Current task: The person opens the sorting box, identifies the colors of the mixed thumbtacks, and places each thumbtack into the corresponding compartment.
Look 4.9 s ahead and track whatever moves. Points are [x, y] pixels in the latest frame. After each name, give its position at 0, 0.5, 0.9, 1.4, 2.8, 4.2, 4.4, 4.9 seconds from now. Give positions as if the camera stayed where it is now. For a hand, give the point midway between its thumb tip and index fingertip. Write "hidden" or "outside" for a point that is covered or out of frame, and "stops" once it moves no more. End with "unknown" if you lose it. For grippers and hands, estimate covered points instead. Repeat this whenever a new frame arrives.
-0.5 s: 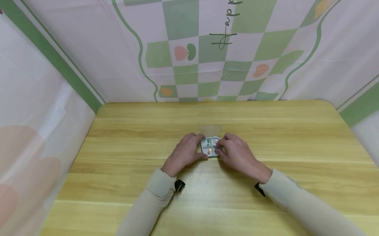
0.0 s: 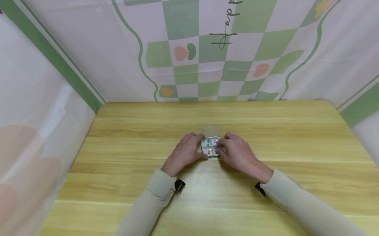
right hand: [225, 149] [233, 140] [232, 130] [225, 128] [223, 145] [222, 143] stops

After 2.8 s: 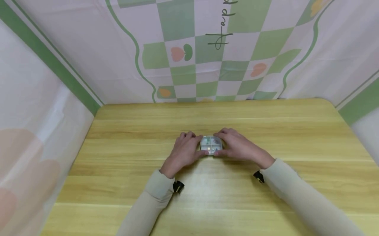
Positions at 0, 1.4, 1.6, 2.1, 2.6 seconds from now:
white four-compartment box with clear hinged lid: [211, 145] [210, 144] [210, 144] [210, 143] [209, 132]
left hand: [214, 144] [213, 143] [213, 144] [213, 142] [213, 133]
right hand: [221, 145] [221, 143] [220, 143] [221, 142] [219, 132]

